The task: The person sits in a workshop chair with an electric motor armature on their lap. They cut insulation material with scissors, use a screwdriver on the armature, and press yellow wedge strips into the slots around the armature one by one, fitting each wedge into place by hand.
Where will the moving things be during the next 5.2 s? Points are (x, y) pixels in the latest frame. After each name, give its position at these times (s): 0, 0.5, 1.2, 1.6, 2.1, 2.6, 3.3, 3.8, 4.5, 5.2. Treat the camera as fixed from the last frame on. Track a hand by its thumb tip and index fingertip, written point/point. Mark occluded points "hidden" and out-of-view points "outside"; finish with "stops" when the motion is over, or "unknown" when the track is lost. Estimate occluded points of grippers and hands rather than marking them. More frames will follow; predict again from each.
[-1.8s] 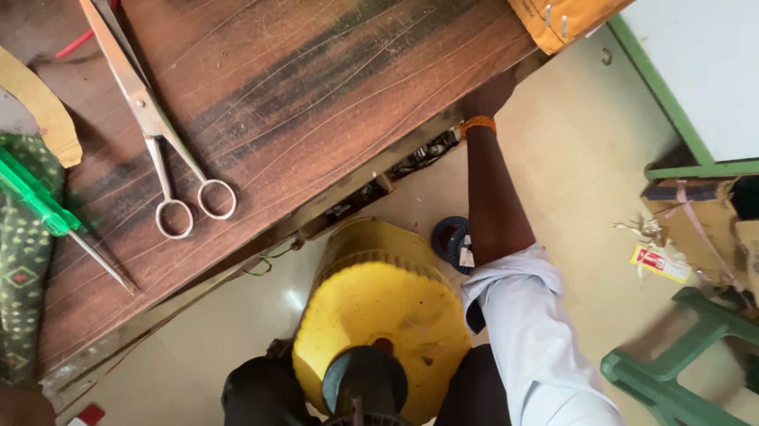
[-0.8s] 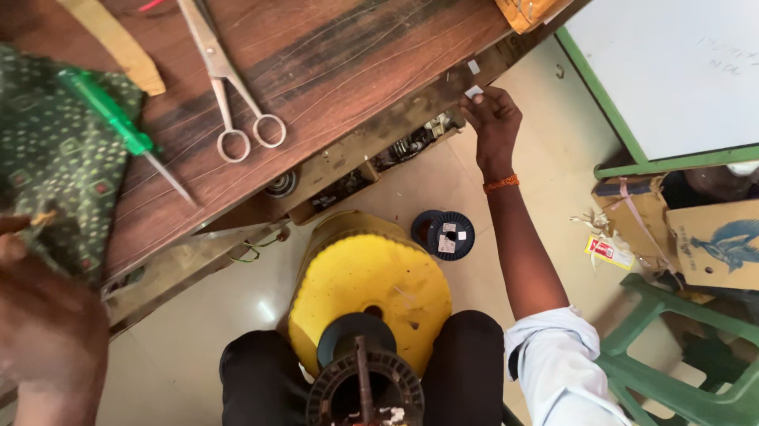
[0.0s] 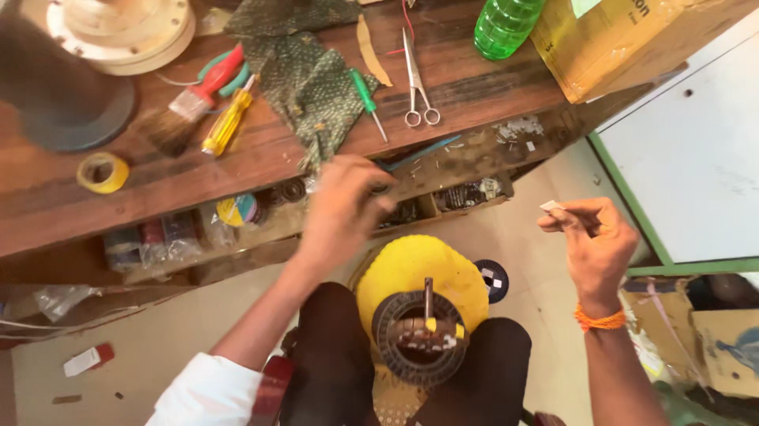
metal scissors: (414, 77) (414, 77) (411, 77) (445, 121) (480, 364) (443, 384) (455, 381) (451, 367) (560, 391) (486, 381)
small white insulation paper piece: (549, 206) (410, 244) (320, 260) (322, 266) (421, 319) (438, 360) (446, 363) (440, 346) (411, 397) (421, 425)
left hand: (382, 203)/(382, 179) (413, 246)/(415, 239) (329, 256)/(332, 256) (323, 267)/(327, 260) (413, 316)/(417, 307) (437, 350)/(436, 346) (444, 352)/(444, 352) (438, 337)/(435, 335) (419, 403)/(420, 362) outside/(421, 425)
right hand: (557, 204)/(560, 204) (413, 249)/(424, 231) (397, 99)/(417, 74) (436, 150)/(462, 93) outside/(449, 400) outside/(411, 418) outside/(423, 417) outside/(426, 415) outside/(481, 383) outside/(432, 407)

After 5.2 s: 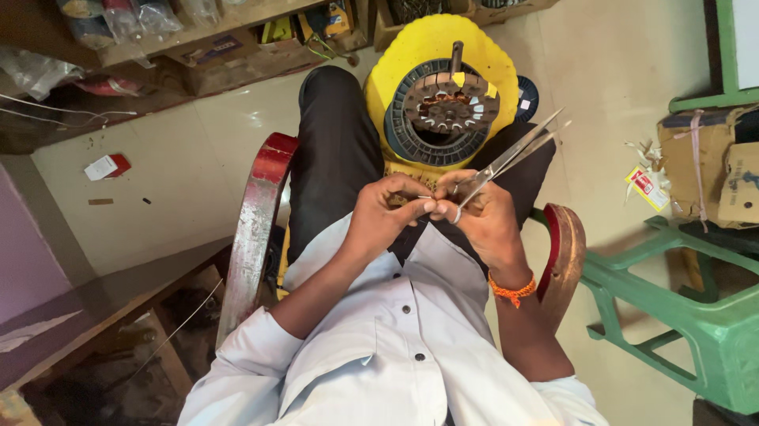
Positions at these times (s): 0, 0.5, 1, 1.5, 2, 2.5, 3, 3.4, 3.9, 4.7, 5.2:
metal scissors: (503, 162) (516, 162) (434, 162) (419, 186) (424, 182) (420, 180) (420, 175) (452, 151) (411, 189) (428, 176) outside
small white insulation paper piece: (429, 199) (418, 179) (406, 157) (403, 152) (409, 151) (405, 147) (404, 142) (398, 129) (394, 151) (398, 141) (362, 141)
left hand: (431, 201)/(429, 199) (426, 194)/(433, 179) (402, 152)/(405, 148) (402, 143)/(402, 143) (406, 141)/(407, 141) (404, 138)/(405, 139) (403, 129)/(404, 133) (386, 127)/(386, 127) (384, 147)/(389, 144) (391, 132)/(395, 132) (360, 140)/(361, 140)
right hand: (439, 206)/(442, 185) (436, 187)/(455, 181) (424, 238)/(409, 205) (418, 266)/(398, 226) (417, 261)/(400, 223) (417, 256)/(403, 223) (419, 248)/(407, 222) (424, 234)/(415, 201) (408, 268)/(395, 232) (437, 241)/(421, 226) outside

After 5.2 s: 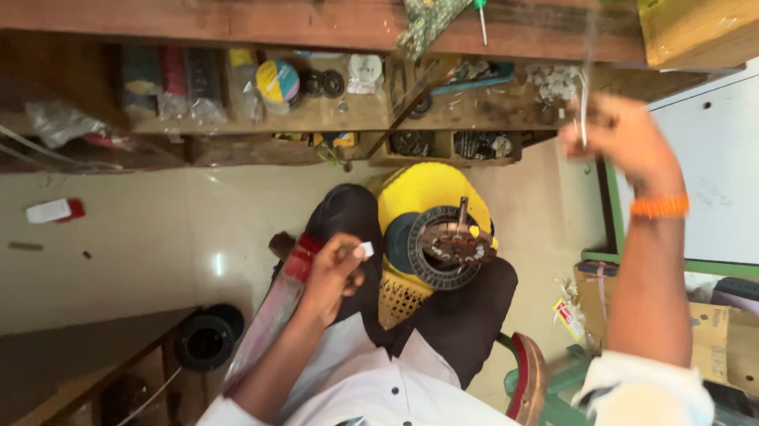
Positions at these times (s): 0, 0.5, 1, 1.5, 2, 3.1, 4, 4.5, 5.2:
small white insulation paper piece: (365, 250) (383, 303) (420, 325) (433, 321) (434, 314) (428, 320) (435, 314) (426, 342) (479, 276)
left hand: (364, 249)/(364, 248) (378, 303)/(374, 300) (415, 325)/(413, 322) (427, 319)/(427, 317) (433, 315)/(431, 309) (424, 319)/(424, 316) (435, 321)/(433, 316) (426, 360)/(435, 337) (451, 266)/(474, 227)
right hand: (564, 123)/(564, 96) (481, 185)/(485, 159) (430, 322)/(436, 318) (438, 318)/(449, 315) (437, 310)/(435, 308) (427, 316)/(442, 319) (432, 314)/(438, 310) (433, 337)/(436, 335) (483, 274)/(490, 277)

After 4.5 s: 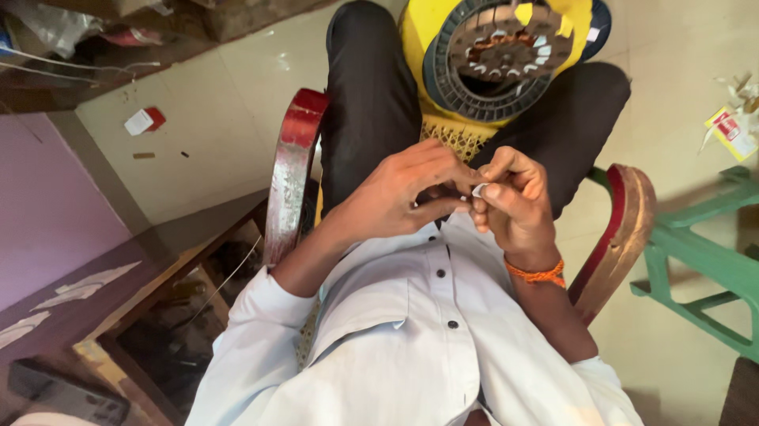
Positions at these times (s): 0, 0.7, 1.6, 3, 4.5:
small white insulation paper piece: (479, 191) (554, 90) (541, 53) (528, 57) (533, 52)
left hand: (467, 212)/(475, 184) (508, 84)/(537, 3) (517, 60)/(532, 20) (506, 76)/(515, 31) (523, 64)/(531, 26)
right hand: (488, 184)/(492, 180) (560, 85)/(573, 87) (555, 52)/(552, 41) (542, 65)/(540, 50) (551, 62)/(544, 47)

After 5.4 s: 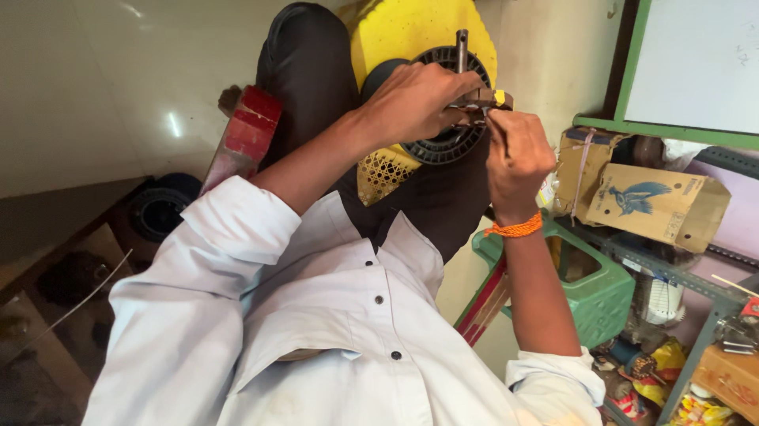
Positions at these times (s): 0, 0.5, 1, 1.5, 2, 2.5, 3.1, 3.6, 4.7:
small white insulation paper piece: (484, 112) (463, 139) hidden hidden hidden hidden hidden hidden hidden
slotted motor armature with shaft: (467, 102) (456, 129) (441, 152) (439, 157) (442, 160) (444, 148) (447, 108) (448, 106) (460, 107)
left hand: (466, 119)/(474, 91) (443, 141)/(463, 114) (438, 171)/(439, 132) (436, 173)/(431, 148) (440, 177)/(433, 152) (445, 160)/(442, 135) (455, 124)/(460, 88) (460, 128)/(477, 84) (467, 120)/(480, 79)
right hand: (492, 119)/(494, 113) (461, 142)/(501, 116) (448, 160)/(479, 128) (452, 164)/(459, 146) (452, 165)/(460, 155) (456, 156)/(467, 141) (470, 114)/(479, 96) (458, 134)/(474, 114) (512, 196)/(513, 179)

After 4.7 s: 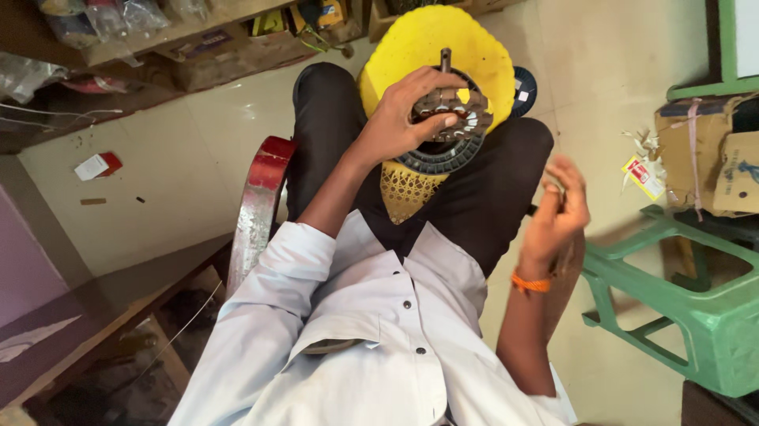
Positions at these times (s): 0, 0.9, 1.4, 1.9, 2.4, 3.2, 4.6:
slotted motor armature with shaft: (451, 111) (448, 166) (451, 145) (450, 139) (445, 162) (446, 112) (442, 109)
left hand: (460, 121)/(463, 81) (439, 192)/(442, 172) (447, 161)/(443, 129) (443, 155)/(446, 123) (425, 189)/(438, 166) (444, 128)/(440, 95) (444, 120)/(441, 85)
right hand: (552, 189)/(547, 170) (499, 218)/(484, 205) (481, 213)/(466, 200) (479, 207)/(466, 198) (480, 215)/(475, 208) (476, 208)/(464, 196) (472, 201)/(458, 189)

